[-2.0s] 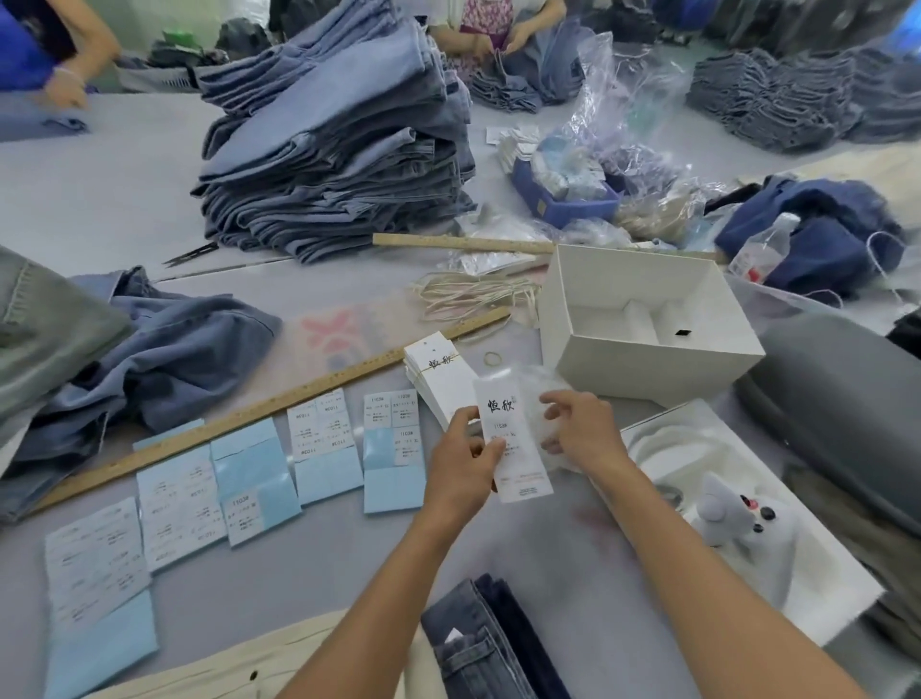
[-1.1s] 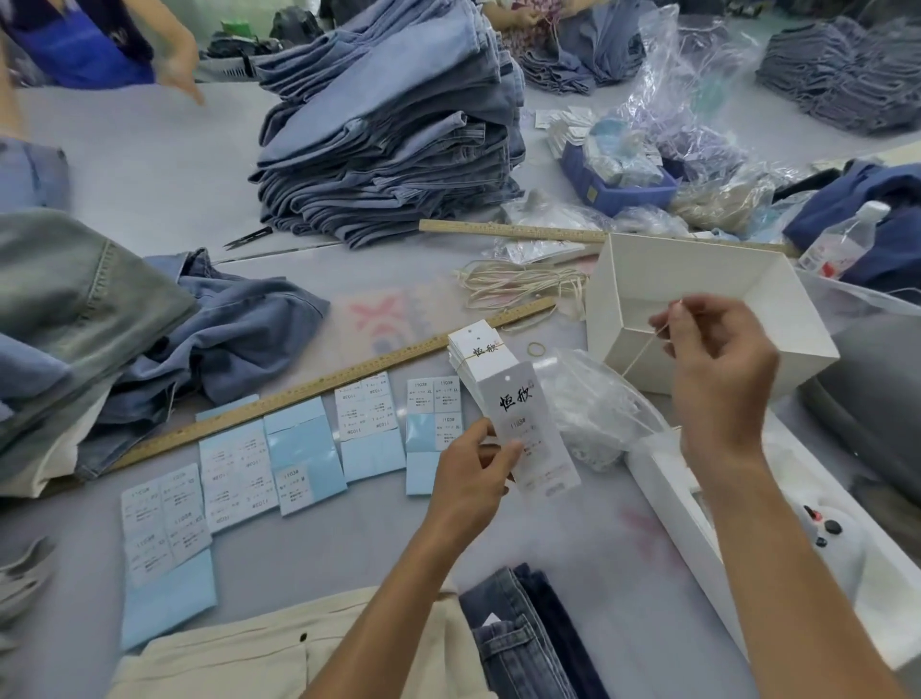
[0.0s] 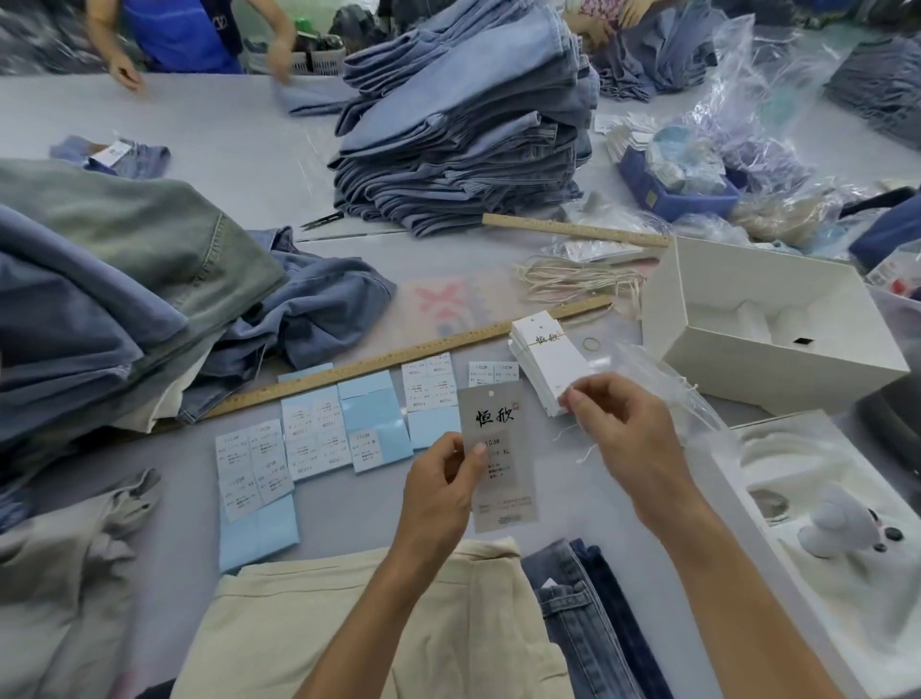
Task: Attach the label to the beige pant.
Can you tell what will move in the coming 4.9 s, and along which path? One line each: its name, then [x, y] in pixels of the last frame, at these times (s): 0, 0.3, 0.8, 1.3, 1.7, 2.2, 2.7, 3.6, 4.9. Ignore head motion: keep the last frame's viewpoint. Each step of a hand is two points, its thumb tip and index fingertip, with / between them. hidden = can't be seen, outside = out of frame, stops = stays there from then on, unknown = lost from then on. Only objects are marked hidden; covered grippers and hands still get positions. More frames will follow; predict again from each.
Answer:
white printed hang tag: [498, 455] [485, 496] [461, 490] [448, 514] [423, 559] [408, 580] [411, 594] [378, 583] [366, 648]
white tag string: [567, 399] [506, 448] [478, 455] [462, 455] [443, 483] [438, 493] [429, 515] [434, 494] [334, 533]
left hand: [479, 444]/[489, 451] [469, 476]/[468, 451] [453, 492]/[462, 469] [434, 497]/[450, 477] [414, 475]/[430, 462] [425, 499]/[443, 474] [424, 507]/[435, 511] [406, 496]/[427, 491] [321, 473]/[333, 495]
right hand: [572, 397]/[566, 395] [507, 458]/[502, 445] [485, 458]/[485, 449] [468, 459]/[472, 433] [448, 484]/[451, 475] [442, 502]/[446, 495] [431, 519]/[461, 509] [440, 506]/[437, 502] [509, 590]/[493, 582]

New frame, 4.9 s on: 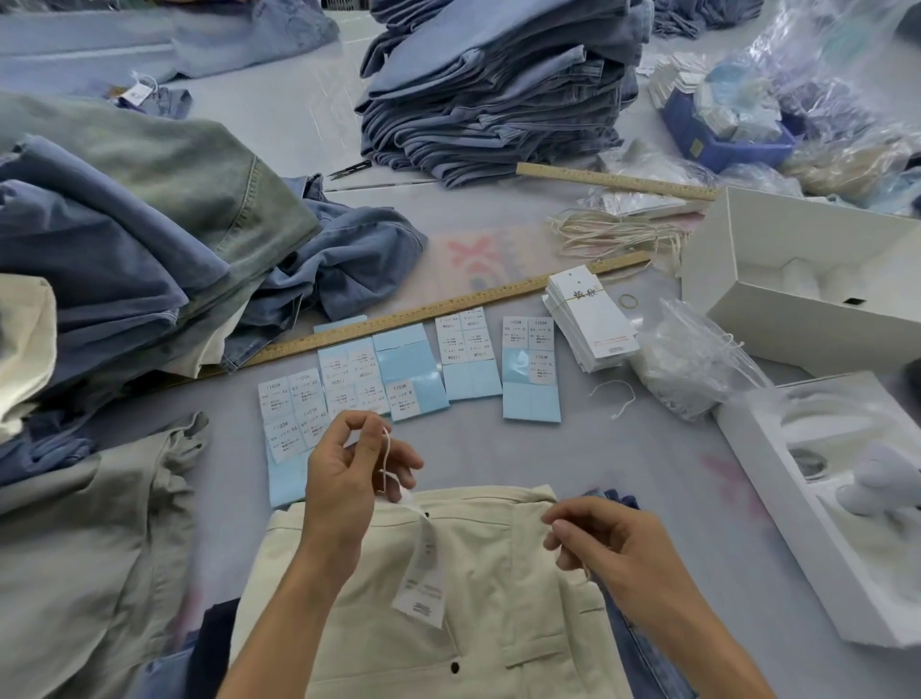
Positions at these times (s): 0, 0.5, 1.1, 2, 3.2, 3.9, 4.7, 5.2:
white printed hang tag: [423, 576] [407, 569] [436, 597] [488, 600] [511, 657] outside [520, 686] outside
white tag string: [389, 473] [400, 407] [459, 461] [457, 491] [507, 549] [505, 579] [543, 570] [554, 602]
left hand: [374, 416]/[386, 437] [408, 396]/[420, 413] [456, 424]/[465, 439] [448, 464]/[450, 482] [501, 545]/[510, 548] [513, 542]/[498, 583] [535, 597]/[531, 562] [565, 634]/[564, 603]
right hand: [554, 532]/[542, 523] [690, 304]/[685, 288] [445, 566]/[443, 515] [483, 538]/[475, 509] [527, 588]/[536, 554] [511, 586]/[503, 578] [562, 539]/[555, 544] [571, 563]/[562, 571]

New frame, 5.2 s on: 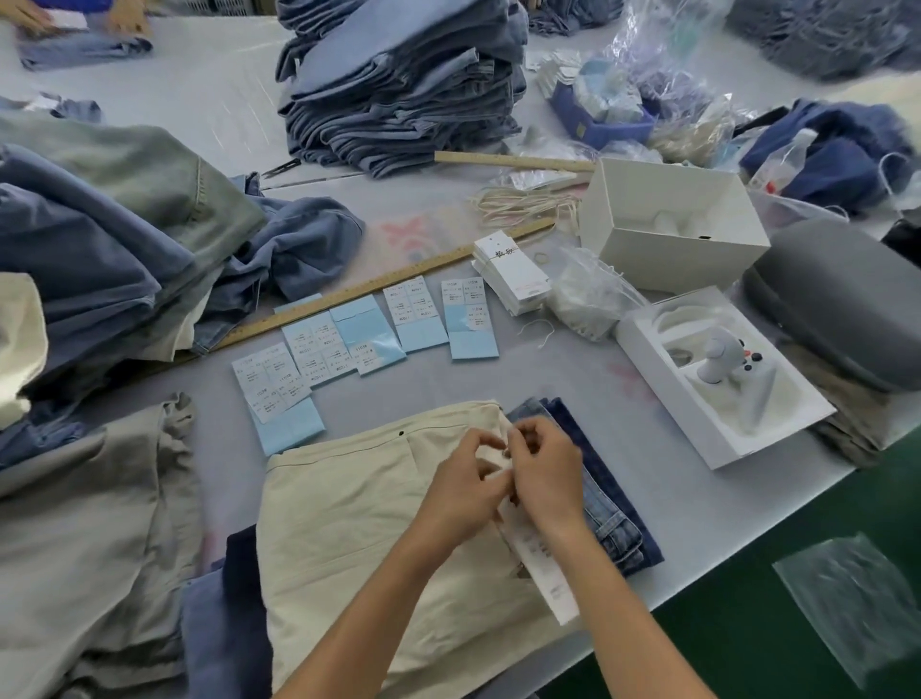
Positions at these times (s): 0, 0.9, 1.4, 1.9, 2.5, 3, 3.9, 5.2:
white printed hang tag: [532, 552] [539, 584] [599, 604] [517, 567] [509, 560] [508, 559] [559, 592] [541, 557]
white tag string: [505, 455] [501, 494] [486, 499] [501, 494] [489, 503] [489, 496] [502, 515] [485, 479]
left hand: [515, 472]/[511, 451] [498, 497]/[488, 494] [483, 489]/[489, 484] [490, 498]/[499, 496] [480, 502]/[484, 505] [474, 492]/[488, 496] [480, 491]/[488, 492] [460, 451]/[466, 453]
right hand: [514, 430]/[508, 437] [507, 494]/[504, 498] [498, 509]/[501, 519] [495, 503]/[492, 504] [493, 509]/[499, 517] [489, 506]/[491, 508] [542, 566]/[557, 545] [517, 482]/[503, 470]

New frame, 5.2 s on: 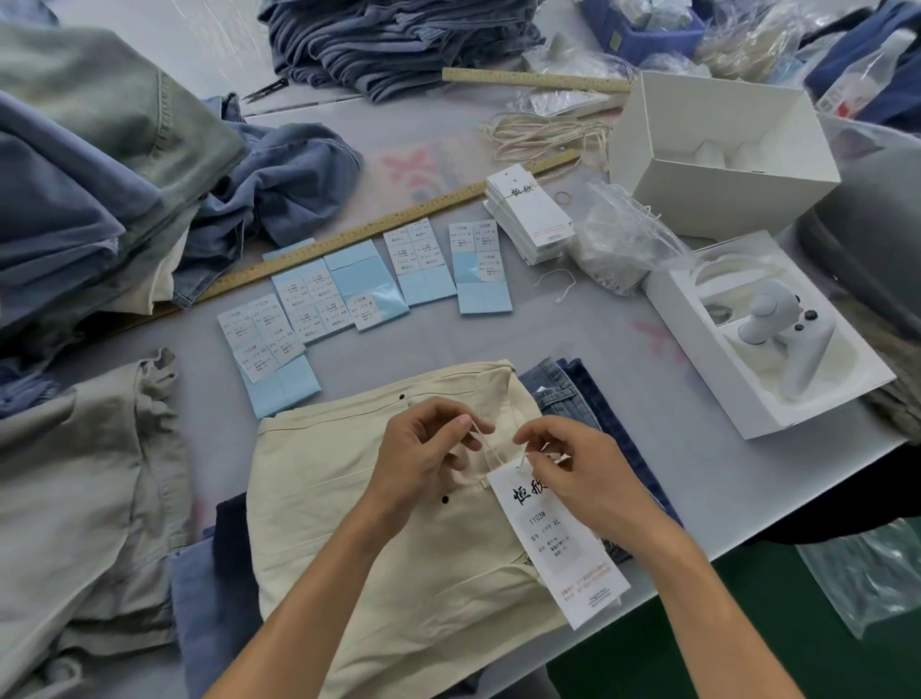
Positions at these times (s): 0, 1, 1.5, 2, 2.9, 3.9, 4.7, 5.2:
white printed hang tag: [555, 540] [561, 537] [554, 534] [552, 535] [537, 525] stops
white tag string: [494, 453] [520, 451] [508, 435] [510, 437] [506, 438] [508, 442] [503, 445] [501, 454]
left hand: [466, 421]/[473, 424] [499, 434]/[506, 438] [496, 425]/[500, 414] [497, 436]/[494, 425] [502, 439]/[504, 436] [492, 439]/[494, 436] [497, 447]/[500, 447] [494, 455]/[499, 459]
right hand: [530, 456]/[515, 443] [527, 431]/[524, 428] [513, 430]/[513, 412] [516, 435]/[515, 427] [512, 443]/[510, 431] [517, 447]/[509, 436] [508, 454]/[507, 435] [507, 461]/[504, 441]

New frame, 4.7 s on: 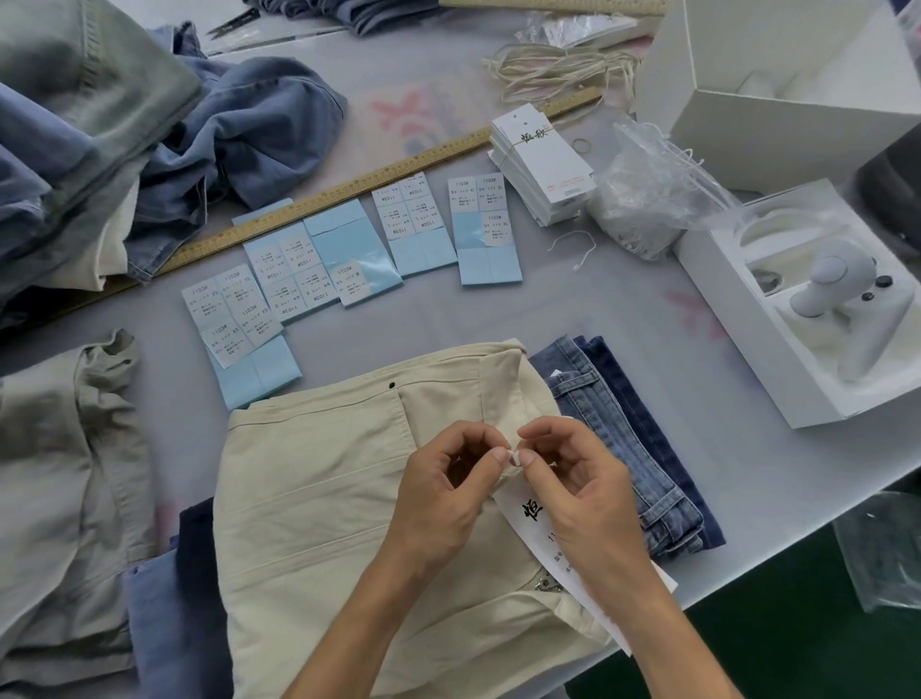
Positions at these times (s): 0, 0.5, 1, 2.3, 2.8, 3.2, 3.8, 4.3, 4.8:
white printed hang tag: [555, 551] [555, 550] [558, 551] [559, 549] [560, 545] [651, 560] [582, 552] [539, 531] [554, 538]
white tag string: [514, 458] [511, 469] [512, 470] [513, 466] [509, 464] [483, 492] stops
folded beige pants: [391, 525] [391, 525] [391, 525] [391, 525] [391, 525] [391, 525] [407, 551] [401, 574] [384, 542]
left hand: [505, 450]/[509, 451] [502, 459]/[508, 465] [500, 459]/[506, 461] [507, 470]/[510, 461] [502, 460]/[504, 454] [418, 445]/[422, 427] [274, 502]/[242, 514] [248, 557]/[194, 560] [533, 526]/[503, 549]
right hand: [519, 458]/[517, 436] [517, 466]/[514, 444] [516, 465]/[511, 451] [514, 460]/[515, 451] [513, 461]/[514, 452] [527, 454]/[507, 428] [565, 521]/[579, 452] [513, 487]/[537, 428] [554, 509]/[549, 444]

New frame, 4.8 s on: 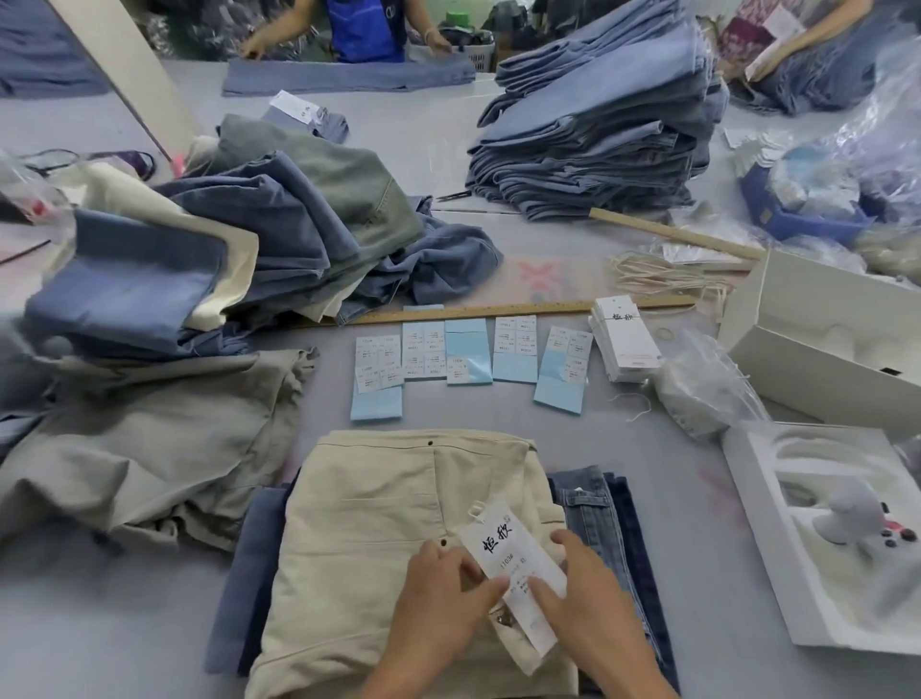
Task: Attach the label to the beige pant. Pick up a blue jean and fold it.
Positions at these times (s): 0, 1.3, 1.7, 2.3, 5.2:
white printed hang tag: [518, 572] [380, 522] hidden hidden hidden
blue jeans: [129, 285] [129, 285] [109, 276] [75, 224] [337, 490]
left hand: [511, 576]/[485, 583] [353, 491]/[347, 441] [186, 320]/[131, 295] [98, 302]/[88, 278] [151, 456]/[125, 461]
right hand: [530, 570]/[545, 526] [416, 534]/[431, 513] unknown

